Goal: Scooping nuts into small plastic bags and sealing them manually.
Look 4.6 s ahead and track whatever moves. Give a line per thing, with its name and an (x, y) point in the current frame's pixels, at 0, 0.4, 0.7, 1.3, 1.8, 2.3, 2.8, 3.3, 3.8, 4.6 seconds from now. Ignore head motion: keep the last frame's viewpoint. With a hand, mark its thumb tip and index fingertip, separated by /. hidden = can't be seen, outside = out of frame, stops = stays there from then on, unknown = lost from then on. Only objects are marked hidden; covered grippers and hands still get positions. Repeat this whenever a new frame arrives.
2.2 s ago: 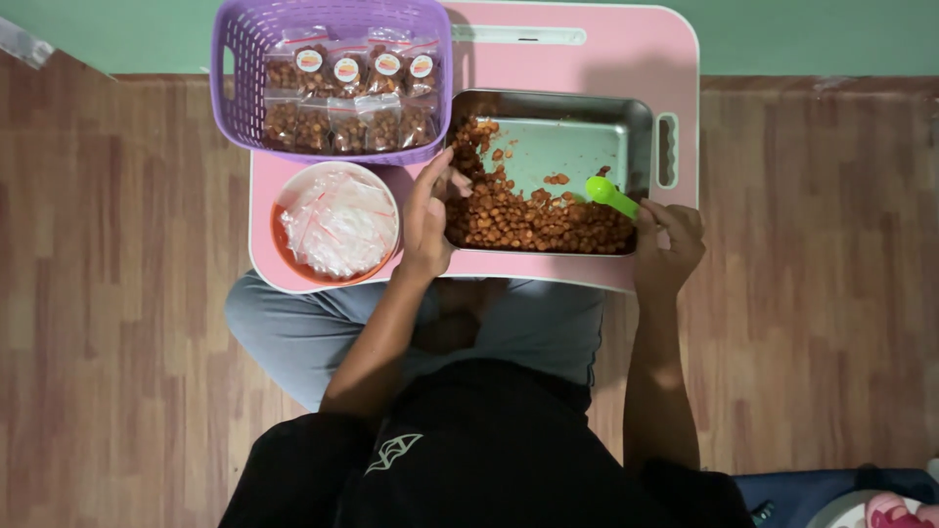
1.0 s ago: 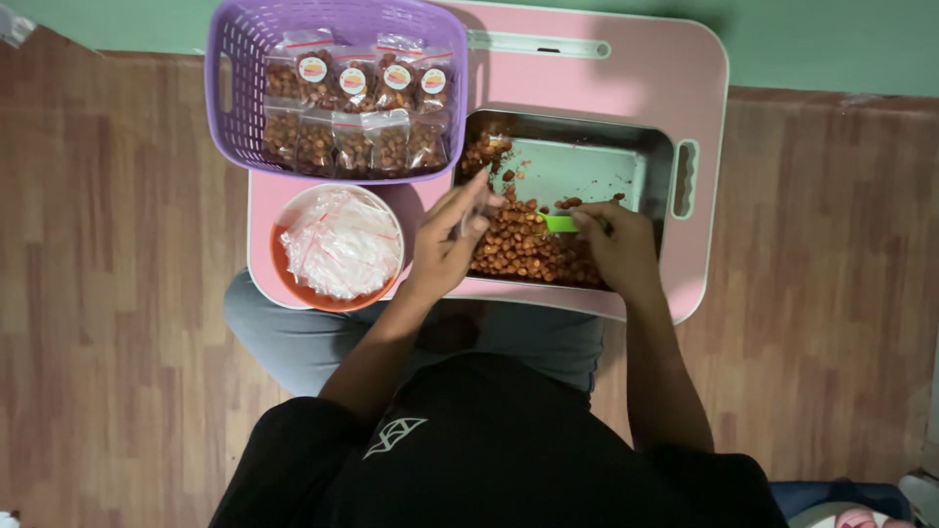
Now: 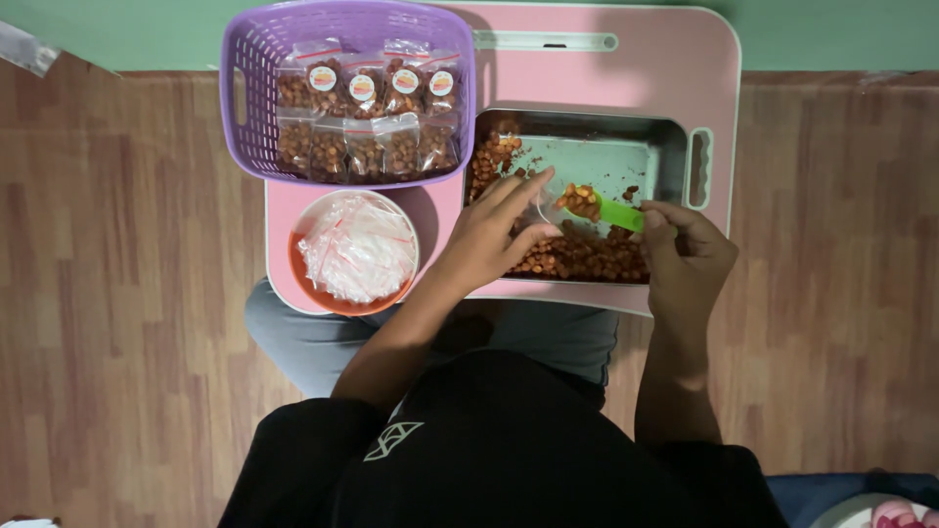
green plastic measuring spoon: (610, 213) (608, 214) (605, 212) (606, 198) (602, 200) (619, 205) (629, 223) (570, 225) (615, 214) (612, 219)
small clear zip bag for nuts: (540, 213) (546, 212) (544, 214) (548, 205) (551, 211) (543, 207) (526, 195) (523, 205) (541, 213) (557, 224)
left hand: (555, 230)/(551, 171) (552, 228)/(558, 172) (556, 238)/(559, 178) (576, 237)/(571, 170) (576, 243)/(574, 170) (565, 222)/(561, 166) (539, 203)/(537, 157) (533, 208)/(534, 182) (543, 213)/(551, 193) (576, 238)/(576, 207)
right hand: (652, 212)/(651, 203) (635, 215)/(638, 206) (640, 209)/(645, 198) (632, 199)/(638, 187) (648, 201)/(633, 201) (659, 211)/(652, 207) (652, 219)/(653, 215) (588, 214)/(585, 216) (651, 210)/(647, 209) (653, 220)/(652, 212)

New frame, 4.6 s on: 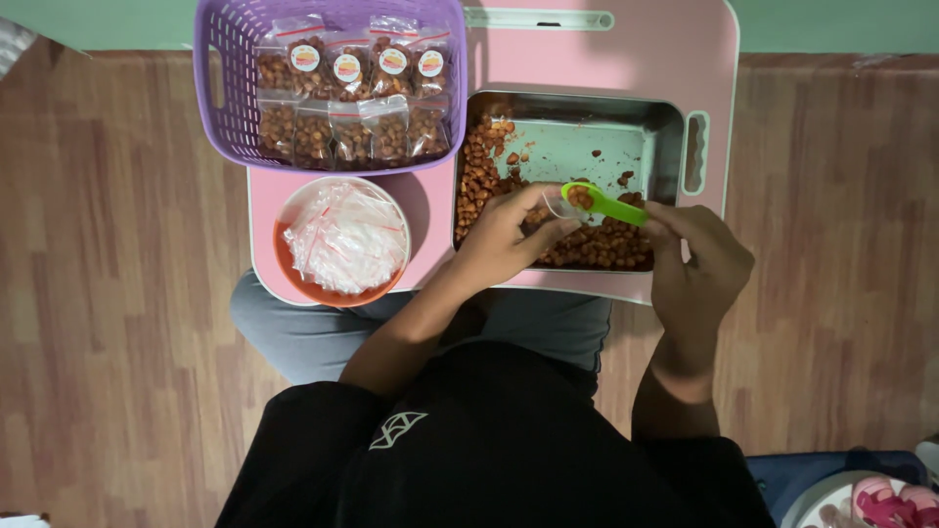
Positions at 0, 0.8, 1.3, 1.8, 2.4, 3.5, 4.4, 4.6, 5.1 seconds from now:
green plastic measuring spoon: (609, 207) (653, 197) (624, 212) (562, 212) (583, 205) (612, 189) (607, 191) (609, 194) (621, 192)
small clear zip bag for nuts: (552, 211) (558, 204) (545, 200) (509, 189) (511, 190) (546, 205) (551, 204) (552, 209) (561, 212)
left hand: (571, 226)/(572, 194) (566, 220)/(579, 184) (548, 203)/(555, 177) (530, 199)/(527, 168) (526, 194)/(529, 169) (551, 219)/(557, 177) (555, 227)/(561, 177) (563, 234)/(564, 178) (562, 216)/(569, 191)
right hand: (650, 208)/(649, 199) (705, 217)/(691, 224) (644, 211)/(645, 205) (582, 204)/(577, 203) (611, 202)/(606, 199) (656, 191)/(650, 185) (645, 191)/(640, 183) (646, 197)/(641, 188) (660, 198)/(654, 192)

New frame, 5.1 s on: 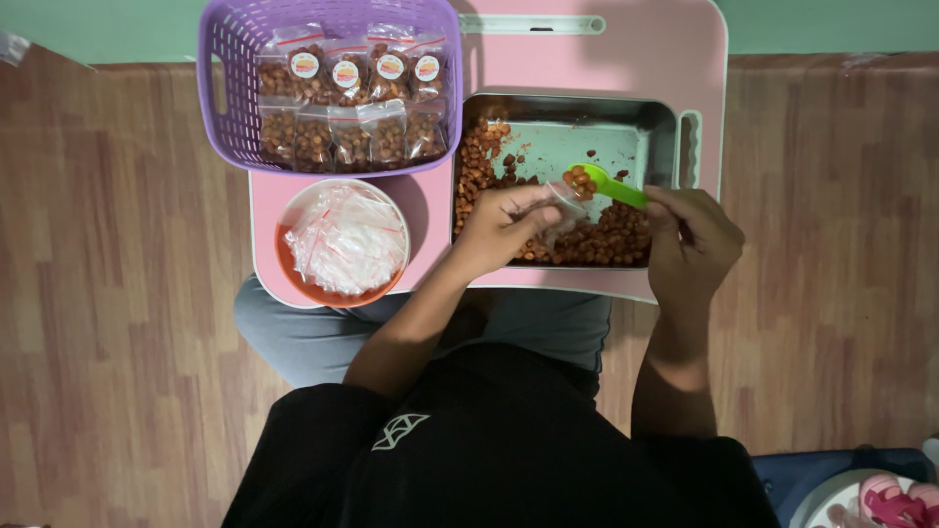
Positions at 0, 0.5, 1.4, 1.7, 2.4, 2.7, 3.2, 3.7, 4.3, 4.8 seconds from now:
green plastic measuring spoon: (615, 189) (613, 198) (607, 203) (616, 208) (635, 202) (641, 209) (631, 203) stops
small clear zip bag for nuts: (558, 211) (555, 208) (560, 208) (558, 210) (561, 213) (553, 217) (563, 217) (566, 223) (569, 233) (573, 234)
left hand: (558, 215)/(565, 190) (566, 225)/(571, 189) (573, 226)/(579, 179) (575, 229)/(579, 193) (568, 219)/(577, 207) (556, 208)/(570, 200) (568, 215)/(576, 207) (566, 215)/(575, 206) (573, 226)/(577, 226) (567, 225)/(573, 220)
right hand: (654, 194)/(647, 189) (656, 197)/(642, 204) (663, 206)/(639, 212) (672, 213)/(648, 215) (685, 211)/(678, 210) (669, 208)/(667, 205) (650, 209)/(674, 195) (569, 224)/(582, 212) (571, 234)/(581, 225) (586, 228)/(593, 223)

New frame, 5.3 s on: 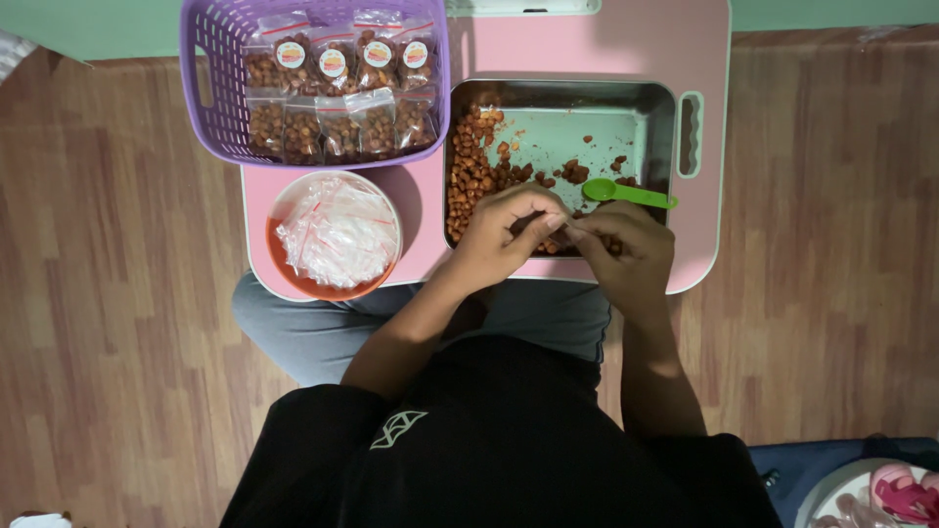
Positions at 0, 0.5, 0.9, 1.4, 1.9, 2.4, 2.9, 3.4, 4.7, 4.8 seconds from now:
small clear zip bag for nuts: (563, 230) (562, 235) (565, 238) (530, 230) (420, 215) (291, 106) (285, 45) (304, 61) hidden hidden
left hand: (560, 217)/(565, 218) (576, 237)/(578, 227) (567, 233)/(571, 234) (510, 222)/(534, 201) (442, 233)/(407, 183) (306, 145)/(279, 97) (256, 62)/(262, 52) (268, 55)/(275, 58) (282, 64)/(304, 60) (279, 60)/(289, 43)
right hand: (567, 227)/(573, 220) (575, 232)/(576, 220) (573, 236)/(573, 229) (551, 214)/(555, 211) (432, 222)/(445, 156) (310, 89)/(307, 59) (286, 32)/(250, 26) (324, 60)/(313, 44) (347, 75)/(346, 42) (340, 78)/(327, 36)

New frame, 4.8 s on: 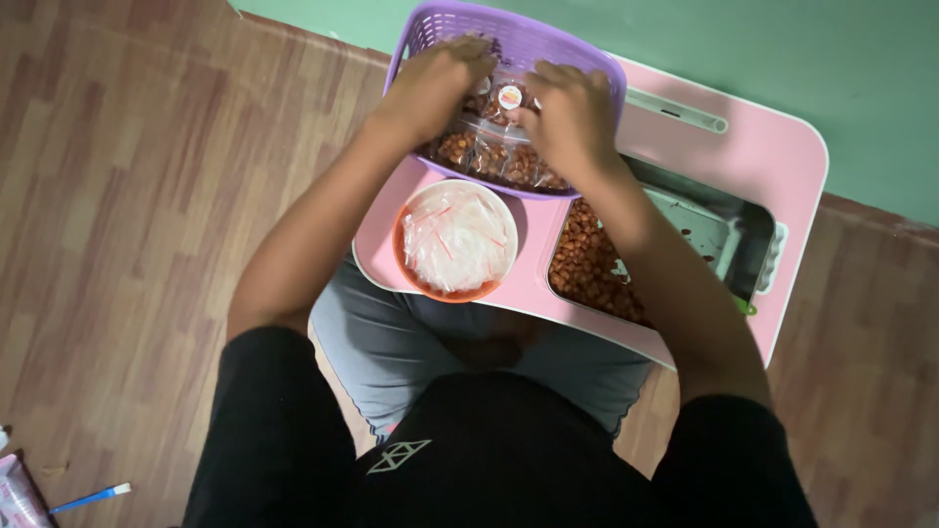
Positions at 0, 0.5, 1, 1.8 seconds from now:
left hand: (470, 83)/(485, 73) (393, 220)/(387, 194) (421, 253)/(409, 229) (434, 262)/(431, 245)
right hand: (510, 114)/(516, 79) (548, 273)/(565, 253) (478, 268)/(488, 245) (479, 264)/(477, 264)

